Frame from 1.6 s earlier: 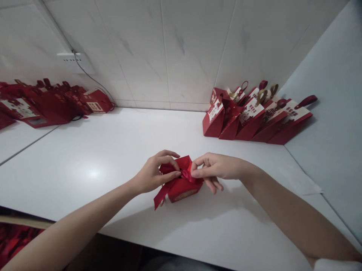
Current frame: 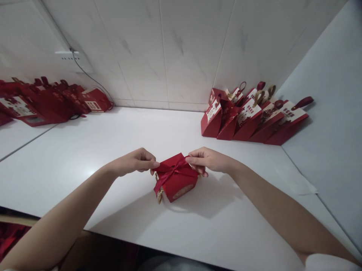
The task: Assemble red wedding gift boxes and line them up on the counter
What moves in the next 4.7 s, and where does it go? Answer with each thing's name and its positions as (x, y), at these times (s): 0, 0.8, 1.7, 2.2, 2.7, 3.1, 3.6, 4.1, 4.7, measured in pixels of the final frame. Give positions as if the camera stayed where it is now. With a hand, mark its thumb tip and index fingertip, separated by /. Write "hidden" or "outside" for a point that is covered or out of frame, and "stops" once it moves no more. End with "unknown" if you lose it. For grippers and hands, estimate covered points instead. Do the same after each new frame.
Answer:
red gift box with ribbon bow and gold rope handles: (177, 177) (177, 165) (176, 165) (175, 163) (173, 161) (173, 163) (173, 163) (174, 159) (174, 160)
left hand: (159, 167)/(150, 177) (163, 153)/(156, 164) (163, 153)/(157, 165) (163, 153)/(157, 164) (150, 141)/(151, 149) (162, 150)/(165, 151) (162, 154)/(168, 152) (160, 158)/(171, 156) (161, 157)/(170, 157)
right hand: (185, 160)/(197, 170) (187, 149)/(197, 161) (187, 150)/(196, 161) (186, 150)/(193, 160) (188, 145)/(190, 148) (188, 154)/(185, 155) (200, 148)/(192, 152) (161, 178)/(157, 178) (163, 172)/(157, 174)

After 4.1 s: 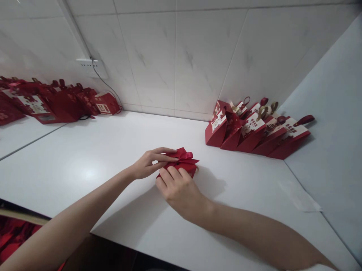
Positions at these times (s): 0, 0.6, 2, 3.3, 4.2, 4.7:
red gift box with ribbon bow and gold rope handles: (181, 165) (181, 165) (178, 183) (184, 182) (185, 181) (188, 180)
left hand: (167, 162)/(178, 161) (169, 162)/(177, 162) (171, 180)/(171, 170) (171, 173)/(175, 173) (175, 181)/(167, 183) (177, 175)/(171, 182)
right hand: (167, 183)/(163, 182) (169, 177)/(164, 178) (194, 161)/(195, 165) (197, 173)/(200, 176) (194, 175)/(195, 180) (194, 170)/(200, 174)

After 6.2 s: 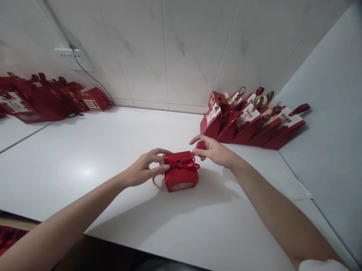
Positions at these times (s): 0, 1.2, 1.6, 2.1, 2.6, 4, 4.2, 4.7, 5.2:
red gift box with ribbon bow and gold rope handles: (181, 172) (174, 168) (175, 168) (177, 170) (177, 170) (175, 173) stops
left hand: (169, 166)/(164, 175) (156, 156)/(162, 150) (162, 161)/(166, 155) (165, 157)/(163, 164) (163, 160)/(161, 167) (170, 167)/(171, 168) (170, 166)/(169, 166) (158, 156)/(149, 163) (161, 160)/(150, 166)
right hand: (191, 150)/(190, 146) (187, 149)/(184, 152) (186, 159)/(186, 165) (185, 156)/(195, 161) (183, 156)/(195, 163) (179, 156)/(190, 164) (180, 156)/(187, 161) (179, 156)/(190, 165) (181, 155)/(189, 161)

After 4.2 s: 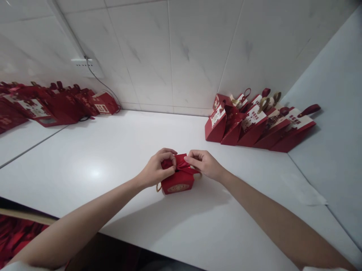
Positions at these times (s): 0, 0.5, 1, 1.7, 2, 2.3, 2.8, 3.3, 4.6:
red gift box with ribbon bow and gold rope handles: (178, 175) (177, 174) (178, 173) (175, 162) (177, 157) (180, 153) (180, 153) (178, 156) (172, 168)
left hand: (175, 167)/(174, 167) (164, 157)/(155, 164) (166, 161)/(156, 167) (164, 175)/(162, 136) (169, 172)/(171, 150) (165, 154)/(162, 156) (167, 173)/(165, 174) (164, 184)/(167, 186) (173, 160)/(168, 162)
right hand: (184, 157)/(191, 163) (184, 157)/(195, 166) (185, 157)/(193, 163) (187, 171)/(190, 139) (184, 174)/(190, 143) (187, 169)/(193, 141) (184, 169)/(192, 141) (182, 175)/(189, 142) (187, 175)/(180, 168)

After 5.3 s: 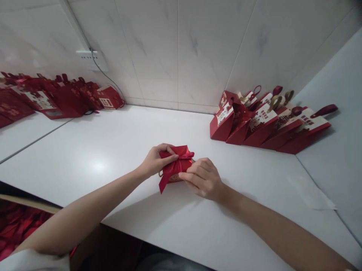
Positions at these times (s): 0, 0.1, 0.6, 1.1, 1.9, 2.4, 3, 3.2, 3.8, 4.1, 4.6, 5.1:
left hand: (179, 155)/(173, 159) (179, 156)/(173, 159) (177, 151)/(175, 157) (172, 145)/(173, 156) (180, 156)/(174, 158) (179, 174)/(175, 155) (167, 159)/(162, 152) (166, 154)/(162, 153) (165, 146)/(162, 156) (167, 144)/(164, 143) (162, 137)/(158, 135) (146, 157)/(156, 135)
right hand: (186, 174)/(181, 177) (186, 176)/(181, 179) (180, 181)/(181, 164) (174, 188)/(171, 192) (183, 186)/(176, 187) (180, 199)/(175, 201) (193, 149)/(198, 160) (190, 156)/(194, 157) (195, 165)/(194, 167) (203, 144)/(203, 151) (198, 146)/(193, 153) (197, 150)/(194, 154)

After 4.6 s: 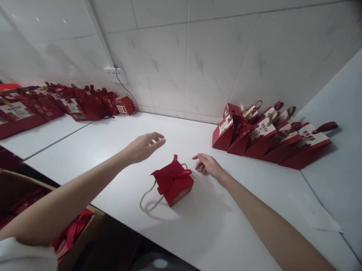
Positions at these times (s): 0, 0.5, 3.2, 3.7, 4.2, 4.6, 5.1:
red gift box with ribbon bow and gold rope handles: (174, 183) (174, 183) hidden hidden hidden (3, 192) (15, 199)
left hand: (166, 141)/(163, 140) (151, 157)/(161, 140) unknown
right hand: (198, 152)/(194, 159) (198, 156)/(195, 160) (197, 164)/(197, 166) stops

